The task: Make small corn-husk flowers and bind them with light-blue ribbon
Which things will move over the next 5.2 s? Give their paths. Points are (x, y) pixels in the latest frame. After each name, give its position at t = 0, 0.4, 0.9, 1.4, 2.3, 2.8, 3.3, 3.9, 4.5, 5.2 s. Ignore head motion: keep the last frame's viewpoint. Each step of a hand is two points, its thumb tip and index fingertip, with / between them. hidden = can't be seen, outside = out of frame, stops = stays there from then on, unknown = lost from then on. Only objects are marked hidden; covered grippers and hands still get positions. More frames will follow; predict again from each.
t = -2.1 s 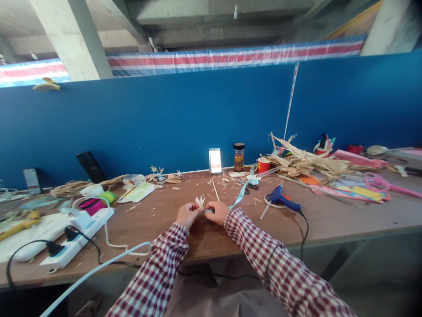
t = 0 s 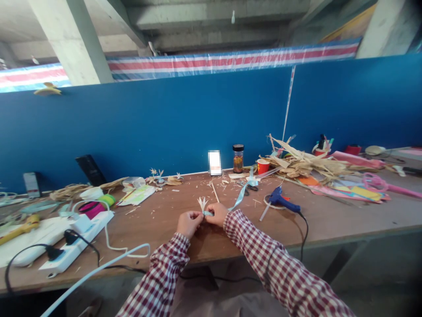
left hand: (204, 215)/(203, 216) (203, 215)/(203, 217) (202, 214)/(202, 215) (200, 213)/(202, 215) (202, 214)/(203, 218) (205, 216)/(206, 220) (204, 214)/(204, 217) (202, 215)/(204, 216) (197, 211)/(200, 209) (201, 211)/(201, 210)
right hand: (206, 218)/(206, 218) (205, 215)/(206, 217) (205, 215)/(204, 216) (204, 212)/(203, 213) (204, 209)/(204, 214) (203, 212)/(207, 215) (203, 212)/(205, 214) (204, 214)/(205, 214) (205, 208)/(203, 208) (201, 204)/(203, 208)

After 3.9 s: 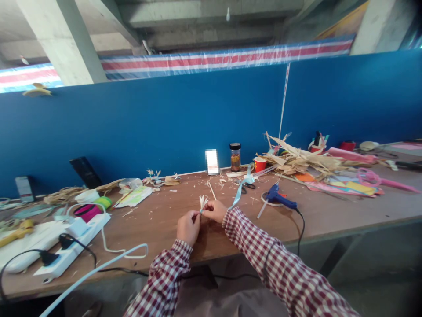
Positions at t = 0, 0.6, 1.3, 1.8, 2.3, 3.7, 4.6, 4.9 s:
right hand: (202, 213)/(202, 213) (203, 207)/(200, 208) (198, 203)/(201, 208) (201, 206)/(203, 211) (201, 209)/(202, 213) stops

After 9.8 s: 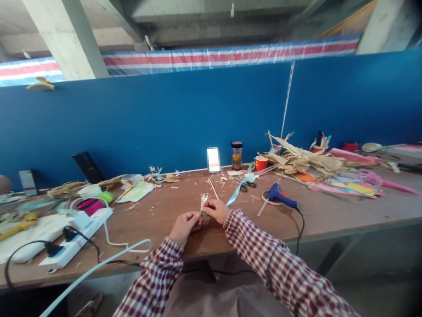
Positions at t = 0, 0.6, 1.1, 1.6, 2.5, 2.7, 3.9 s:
left hand: (202, 213)/(203, 217) (203, 214)/(204, 215) (203, 213)/(203, 215) (202, 215)/(203, 216) (200, 212)/(202, 210) (202, 212)/(201, 207) (203, 213)/(202, 212)

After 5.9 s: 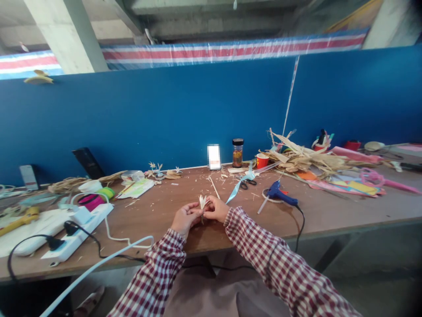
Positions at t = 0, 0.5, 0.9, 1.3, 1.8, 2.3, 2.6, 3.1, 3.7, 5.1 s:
left hand: (204, 210)/(199, 204) (204, 213)/(202, 211) (205, 214)/(204, 211) (204, 214)/(204, 211) (203, 212)/(203, 209) (204, 214)/(203, 211) (204, 215)/(204, 212) (203, 213)/(203, 211) (203, 211)/(203, 210) (202, 210)/(203, 206)

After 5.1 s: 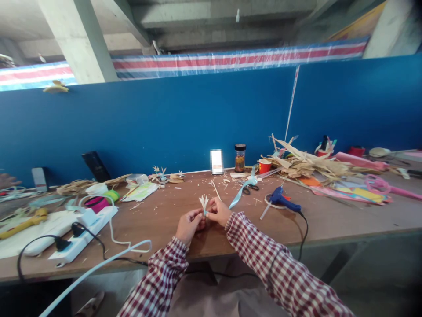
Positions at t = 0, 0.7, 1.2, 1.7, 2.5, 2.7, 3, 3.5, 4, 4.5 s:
left hand: (205, 214)/(205, 210) (205, 216)/(206, 213) (206, 215)/(207, 211) (207, 217)/(208, 213) (205, 215)/(205, 213) (206, 215)/(206, 212) (206, 215)/(207, 213) (207, 215)/(207, 212) (204, 216)/(203, 216) (205, 217)/(204, 219)
right hand: (206, 216)/(209, 206) (206, 217)/(210, 206) (207, 215)/(211, 205) (207, 216)/(211, 206) (206, 216)/(209, 205) (207, 217)/(209, 206) (206, 217)/(209, 206) (206, 219)/(208, 208) (209, 214)/(212, 209) (217, 214)/(215, 208)

